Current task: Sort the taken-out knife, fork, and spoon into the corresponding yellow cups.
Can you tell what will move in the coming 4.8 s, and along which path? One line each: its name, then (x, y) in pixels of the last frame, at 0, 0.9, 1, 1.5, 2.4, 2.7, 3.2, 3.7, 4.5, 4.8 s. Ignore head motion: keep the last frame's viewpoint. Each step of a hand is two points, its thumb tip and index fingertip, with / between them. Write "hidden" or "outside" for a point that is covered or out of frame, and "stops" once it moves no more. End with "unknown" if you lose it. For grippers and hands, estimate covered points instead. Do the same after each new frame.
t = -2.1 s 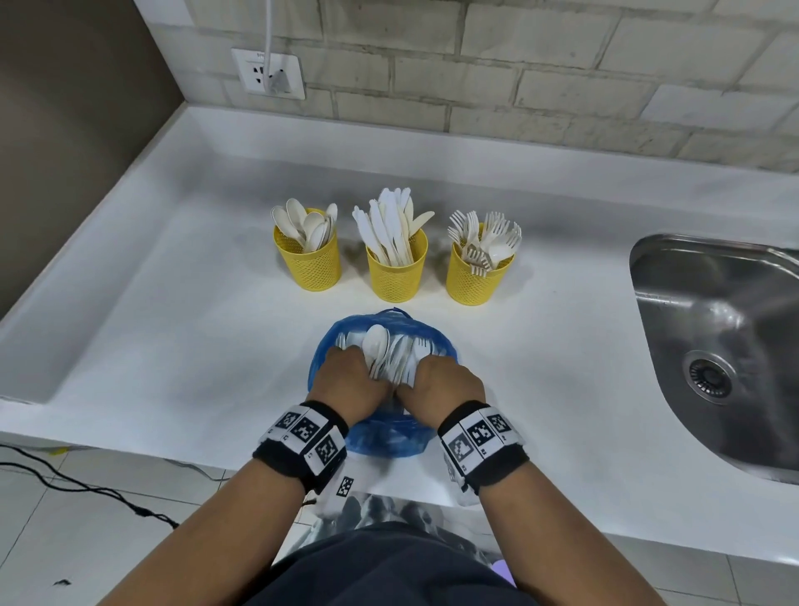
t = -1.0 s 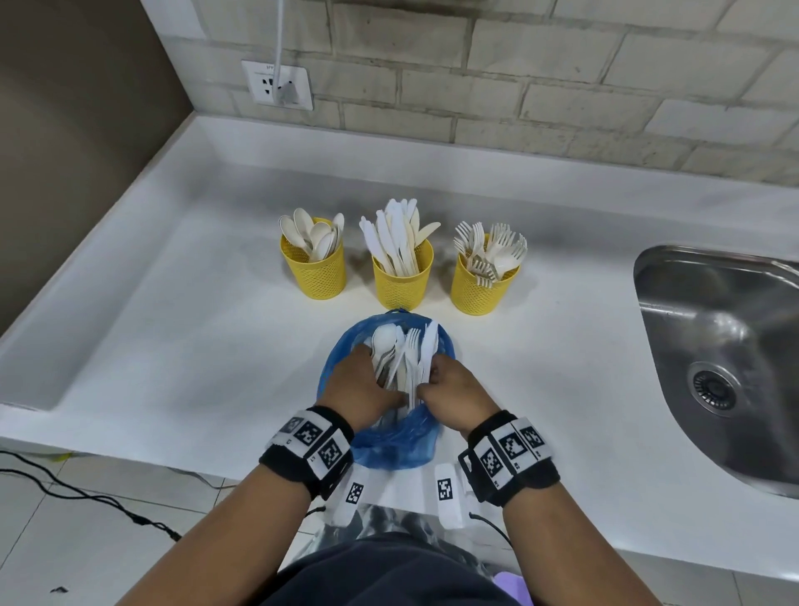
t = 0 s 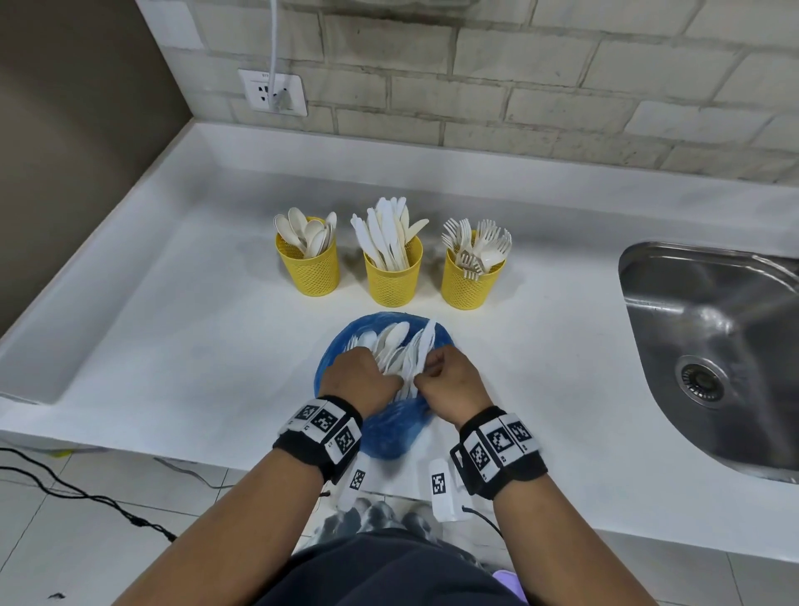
bundle of mixed white plastic cutlery: (399, 357) (387, 344) (384, 342) (384, 336) (382, 322) (369, 275) (390, 279) (378, 260) (358, 266) (346, 263)
left hand: (395, 378)/(377, 380) (399, 376)/(382, 354) (392, 371)/(378, 350) (400, 356)/(392, 318) (408, 321)/(406, 299) (408, 281)/(398, 245) (433, 304)/(423, 270) (415, 278)/(410, 262) (394, 301)/(400, 281) (383, 275)/(375, 248)
right hand: (419, 378)/(422, 368) (412, 370)/(400, 361) (413, 369)/(403, 363) (391, 291)/(396, 292) (374, 265)/(380, 246) (396, 308)/(418, 253) (376, 344)/(372, 329) (366, 329)/(368, 293) (349, 321)/(332, 303) (331, 330)/(342, 277)

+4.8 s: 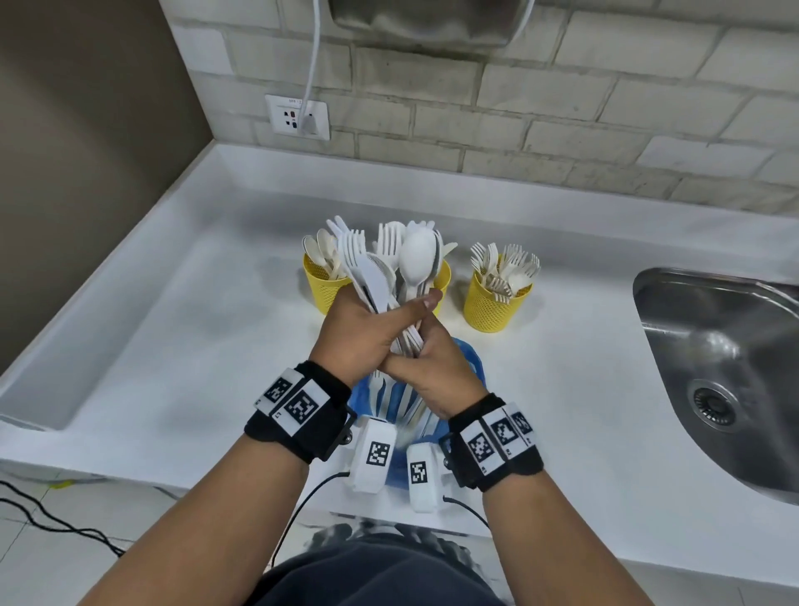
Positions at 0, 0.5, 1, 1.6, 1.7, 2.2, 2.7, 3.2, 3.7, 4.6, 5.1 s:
bundle of mixed white plastic cutlery: (392, 285) (411, 283) (402, 282) (388, 280) (392, 275) (429, 266) (433, 259) (435, 256) (426, 271) (412, 254) (412, 270)
left hand: (433, 298)/(426, 271) (451, 314)/(438, 271) (421, 298)/(410, 269) (422, 312)/(421, 269) (425, 309)/(427, 272) (465, 288)/(471, 261) (462, 281)/(458, 261) (464, 266)/(454, 246) (428, 281)/(420, 278) (460, 263)/(455, 230) unknown
right hand: (375, 353)/(382, 299) (412, 279)/(380, 279) (476, 262)/(455, 234) (436, 284)/(430, 241) (439, 282)/(433, 240) (493, 251)/(482, 218) (530, 221)/(510, 175) (521, 190)/(500, 173) (488, 215)/(477, 206) (488, 242)/(476, 212) (474, 248)/(459, 222)

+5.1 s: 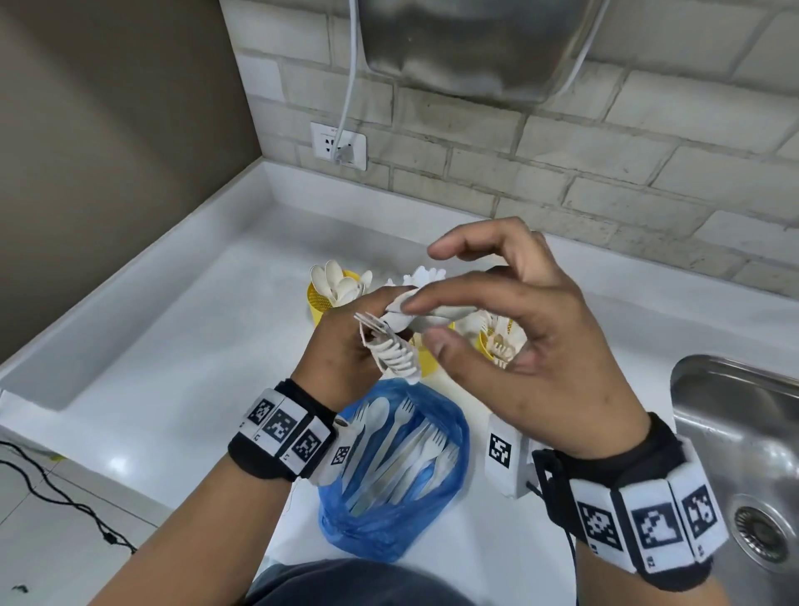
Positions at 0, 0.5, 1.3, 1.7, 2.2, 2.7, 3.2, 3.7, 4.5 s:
bundle of mixed white plastic cutlery: (390, 329) (394, 339) (389, 315) (389, 311) (389, 313) (388, 314) (398, 314) stops
bunch of white plastic spoons: hidden hidden hidden (463, 284) (473, 289) (578, 277) (523, 323) (507, 308) (574, 299)
right hand: (430, 334)/(412, 306) (408, 326)/(396, 310) (455, 315)/(441, 293) (472, 285)/(463, 275) (485, 271)/(467, 282) (611, 236)/(601, 231) (487, 282)/(485, 297) (465, 277)/(479, 292) (611, 227)/(579, 268)

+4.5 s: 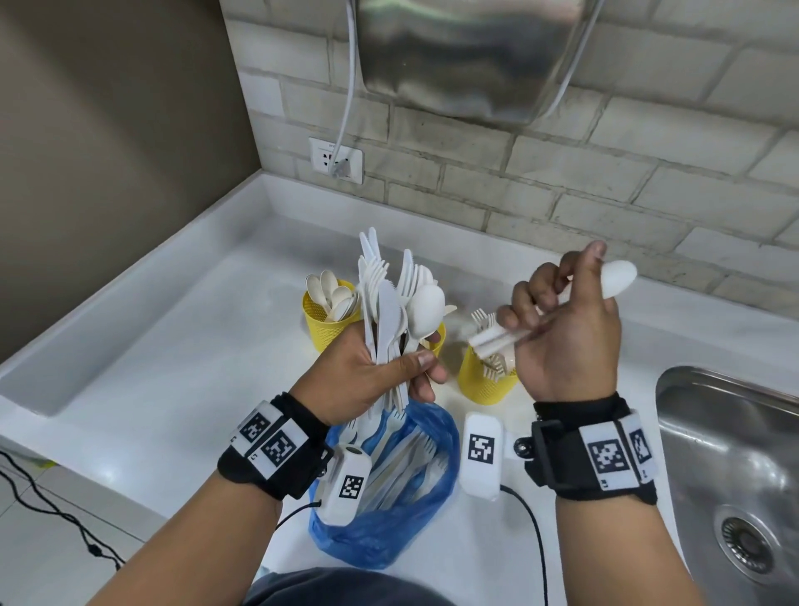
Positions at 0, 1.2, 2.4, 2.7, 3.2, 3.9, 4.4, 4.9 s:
bundle of mixed white plastic cutlery: (391, 325) (397, 330) (403, 329) (408, 326) (392, 328) (390, 323) (375, 320) (360, 320)
bunch of white plastic spoons: (556, 307) (494, 315) (482, 320) (469, 319) (519, 322) (483, 312) (471, 302) (452, 306)
left hand: (425, 349)/(431, 347) (437, 347)/(442, 348) (436, 346)/(441, 358) (437, 347)/(436, 357) (416, 351)/(416, 363) (428, 352)/(433, 344) (416, 335)/(423, 343) (401, 344)/(406, 350)
right hand: (589, 241)/(560, 278) (494, 261)/(483, 297) (457, 298)/(454, 309) (442, 292)/(423, 316) (517, 270)/(517, 290) (473, 284)/(493, 277) (460, 276)/(457, 285) (426, 299)/(428, 306)

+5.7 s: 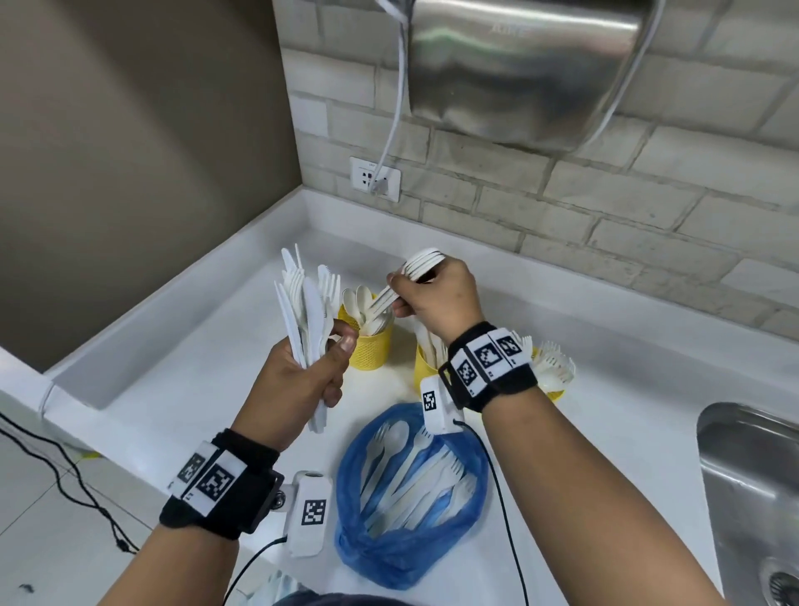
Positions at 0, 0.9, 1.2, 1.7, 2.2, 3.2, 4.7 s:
bundle of mixed white plastic cutlery: (308, 331) (321, 330) (326, 324) (393, 326) (428, 356) (437, 370) (440, 370)
bunch of white plastic spoons: (402, 282) hidden hidden (373, 314) stops
bunch of white plastic knives: hidden hidden hidden hidden hidden (493, 324) (524, 328)
left hand: (349, 338)/(352, 341) (359, 346)/(360, 358) (365, 341)/(367, 352) (423, 350)/(415, 370) (443, 355)/(449, 338) (435, 373)/(463, 370) (440, 380)/(457, 346)
right hand: (390, 277)/(399, 284) (357, 305)/(361, 284) (352, 308)/(366, 260) (430, 323)/(435, 319) (470, 347)/(475, 334) (503, 324)/(496, 323) (492, 324)/(475, 320)

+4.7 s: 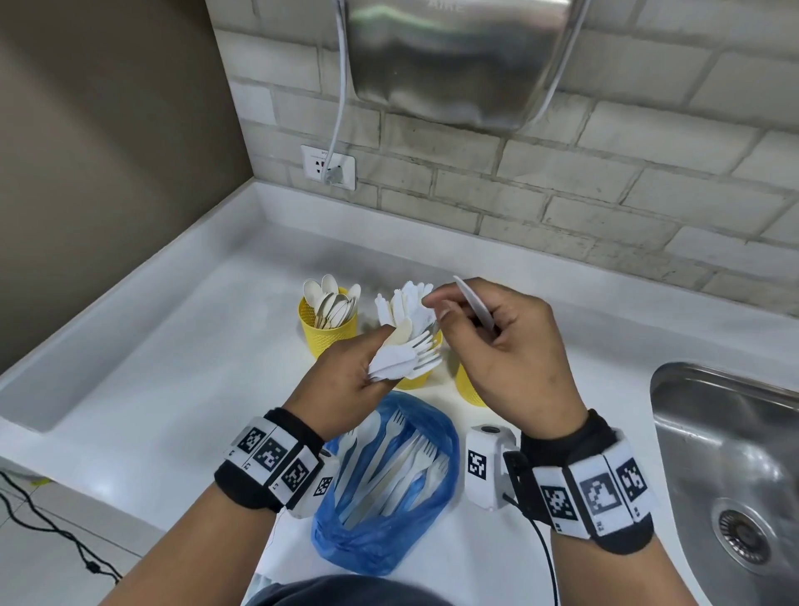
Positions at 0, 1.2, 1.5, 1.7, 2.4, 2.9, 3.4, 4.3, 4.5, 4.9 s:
bundle of mixed white plastic cutlery: (402, 356) (409, 353) (410, 356) (410, 357) (410, 361) (408, 360) (404, 351) (400, 321) (397, 321) (405, 328)
bunch of white plastic knives: (476, 306) (476, 287) (533, 273) (581, 273) (483, 298) (494, 284) (545, 289) (479, 290) (447, 296) (479, 284)
left hand: (403, 366)/(417, 331) (407, 368)/(417, 335) (407, 372)/(420, 339) (410, 371)/(419, 336) (397, 374)/(413, 340) (395, 371)/(406, 338) (404, 366)/(409, 337) (416, 336)/(423, 308) (414, 335)/(425, 300) (412, 343)/(412, 315)
right hand: (444, 305)/(427, 303) (456, 280)/(465, 309) (557, 249)/(528, 258) (629, 248)/(602, 242) (437, 307)/(445, 309) (467, 282)/(469, 307) (538, 254)/(499, 279) (431, 292)/(440, 309) (402, 308)/(420, 320) (440, 290)/(442, 298)

